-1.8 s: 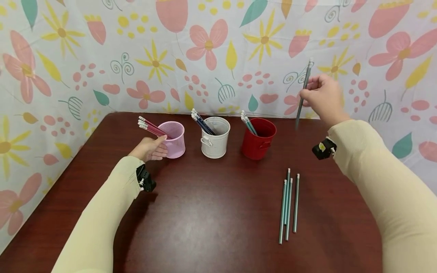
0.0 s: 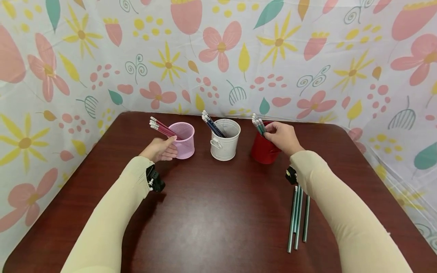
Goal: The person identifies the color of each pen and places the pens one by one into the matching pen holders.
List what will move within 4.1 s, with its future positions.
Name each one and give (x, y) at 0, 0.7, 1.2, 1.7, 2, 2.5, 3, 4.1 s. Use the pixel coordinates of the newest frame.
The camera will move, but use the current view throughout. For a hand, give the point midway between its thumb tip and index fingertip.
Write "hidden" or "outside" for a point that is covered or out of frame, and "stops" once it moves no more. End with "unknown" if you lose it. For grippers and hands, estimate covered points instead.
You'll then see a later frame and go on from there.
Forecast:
teal pencil with white eraser: (307, 214) (307, 214) (307, 214) (307, 214) (308, 211) (311, 212) (320, 196) (328, 114)
right hand: (272, 133) (272, 132) (290, 148) (314, 195) (319, 204) (319, 204) (325, 191) (336, 115)

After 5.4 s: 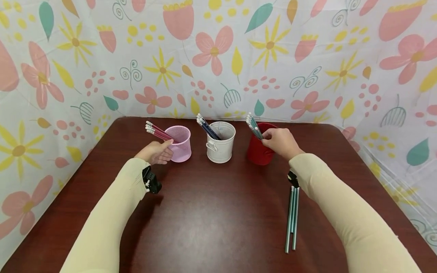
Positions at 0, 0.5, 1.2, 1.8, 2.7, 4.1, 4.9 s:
teal pencil with white eraser: (296, 218) (296, 218) (296, 218) (295, 217) (297, 204) (297, 101) (267, 133)

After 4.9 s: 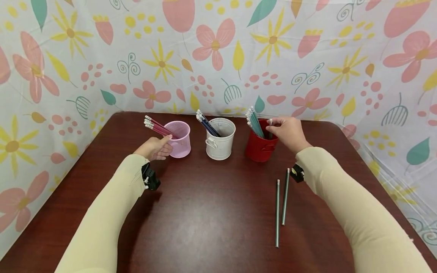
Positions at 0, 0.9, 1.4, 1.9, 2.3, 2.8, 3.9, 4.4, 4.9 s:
teal pencil with white eraser: (268, 130) (258, 129) hidden hidden hidden hidden hidden hidden hidden
teal pencil with white eraser: (278, 213) (278, 213) (278, 213) (281, 216) (280, 215) (285, 202) (291, 149) (294, 134) (302, 125)
right hand: (275, 127) (265, 133) (292, 170) (287, 195) (286, 195) (291, 183) (302, 138) (307, 121) (313, 107)

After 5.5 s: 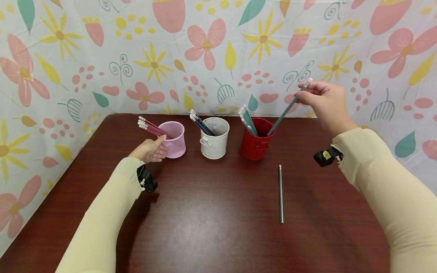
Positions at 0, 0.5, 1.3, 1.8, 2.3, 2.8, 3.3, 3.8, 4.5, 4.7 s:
teal pencil with white eraser: (290, 107) (281, 103) (271, 111) (264, 116) (259, 125) (256, 130) (257, 132) stops
right hand: (303, 93) (292, 90) (281, 96) (274, 104) (266, 119) (261, 128) (259, 130) (275, 132) (288, 180) (286, 183)

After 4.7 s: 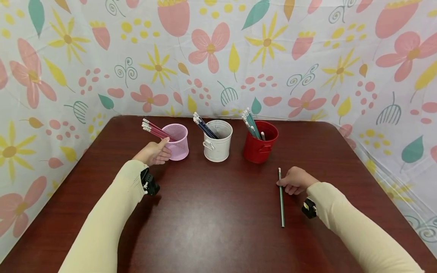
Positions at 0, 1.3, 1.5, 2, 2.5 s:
teal pencil with white eraser: (281, 197) (289, 149) (296, 132) (299, 104) (277, 106)
right hand: (289, 187) (299, 137) (304, 126) (304, 96) (284, 99)

